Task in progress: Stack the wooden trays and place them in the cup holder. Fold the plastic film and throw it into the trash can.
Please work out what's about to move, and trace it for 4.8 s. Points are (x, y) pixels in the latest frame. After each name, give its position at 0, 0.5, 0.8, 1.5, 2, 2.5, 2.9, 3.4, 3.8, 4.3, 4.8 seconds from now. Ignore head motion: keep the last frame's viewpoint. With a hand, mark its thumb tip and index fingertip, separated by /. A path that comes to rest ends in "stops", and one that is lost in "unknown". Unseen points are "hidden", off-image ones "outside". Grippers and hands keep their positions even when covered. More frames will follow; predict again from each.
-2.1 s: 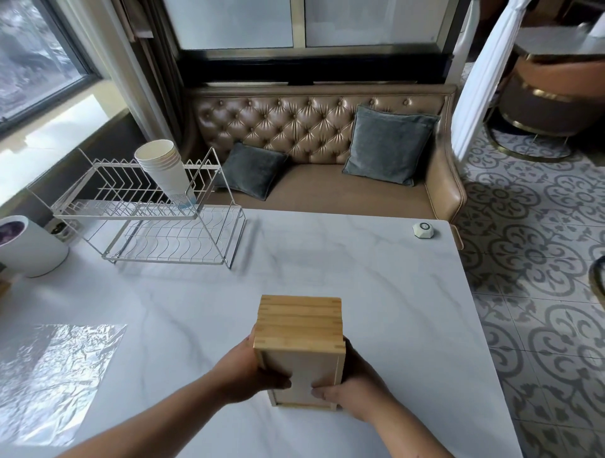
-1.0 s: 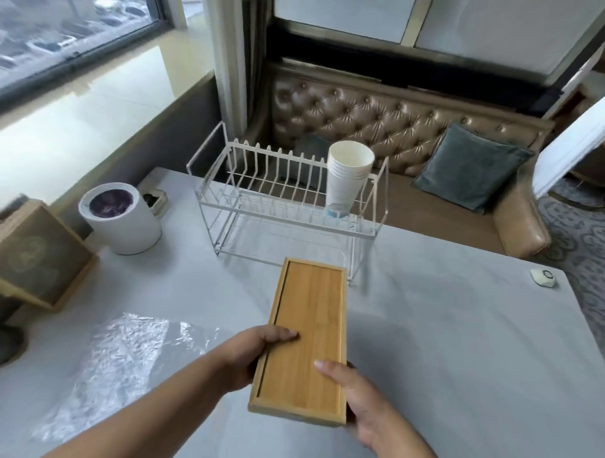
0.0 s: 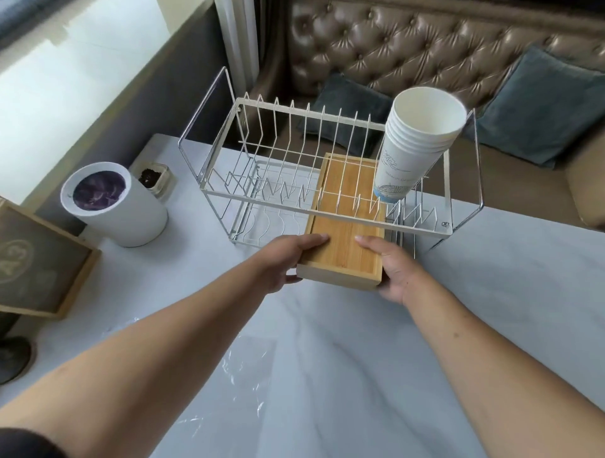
clear plastic film: (203, 397) (203, 397) (203, 397) (203, 397) (203, 397) (182, 404) (246, 387) (408, 408) (504, 418) (502, 437) (492, 443)
left hand: (330, 238)/(327, 246) (330, 237)/(318, 239) (326, 243)/(324, 240) (322, 280)/(306, 253) (207, 395)/(192, 356) (158, 423)/(150, 386) (235, 409)/(222, 368) (416, 431)/(396, 382) (515, 441)/(491, 393) (505, 436)/(495, 384) (470, 437)/(450, 443)
right hand: (352, 239)/(345, 239) (354, 239)/(353, 248) (363, 251)/(364, 256) (366, 285)/(384, 263) (298, 385)/(314, 339) (218, 419)/(218, 373) (303, 411)/(295, 366) outside/(472, 411) outside/(587, 436) (573, 433)/(581, 398) outside

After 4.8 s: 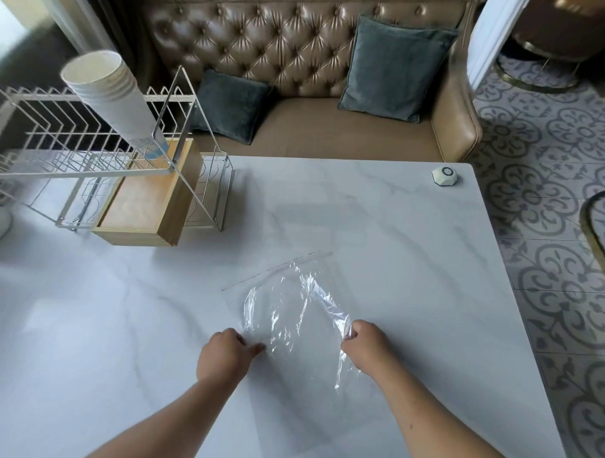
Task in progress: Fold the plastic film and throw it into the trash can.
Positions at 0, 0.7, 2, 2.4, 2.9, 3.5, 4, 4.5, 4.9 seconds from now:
clear plastic film: (302, 349) (277, 316) (342, 311) (483, 333) (531, 395) (491, 364) (480, 323) (502, 364) (591, 396)
left hand: (262, 344)/(240, 351) (204, 289)/(207, 294) (314, 276)/(288, 258) (484, 347)/(468, 341) (530, 356)/(570, 380) (513, 374)/(515, 329) (443, 318)/(459, 321) (503, 344)/(516, 336) outside
right hand: (350, 344)/(355, 344) (331, 303)/(323, 305) (381, 340)/(376, 346) (586, 377)/(561, 370) outside outside (533, 361)/(516, 350) outside outside

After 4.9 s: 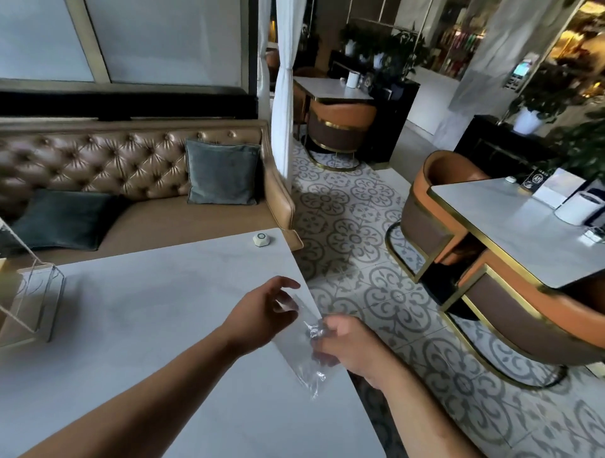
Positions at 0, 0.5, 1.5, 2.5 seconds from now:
clear plastic film: (304, 345) (387, 316) (356, 332) (333, 353)
left hand: (301, 310)/(297, 279) (374, 315)/(383, 314) (319, 327)/(301, 307) (306, 316)/(289, 295)
right hand: (317, 332)/(314, 328) (394, 320)/(399, 314) (366, 335)/(365, 334) (332, 353)/(333, 351)

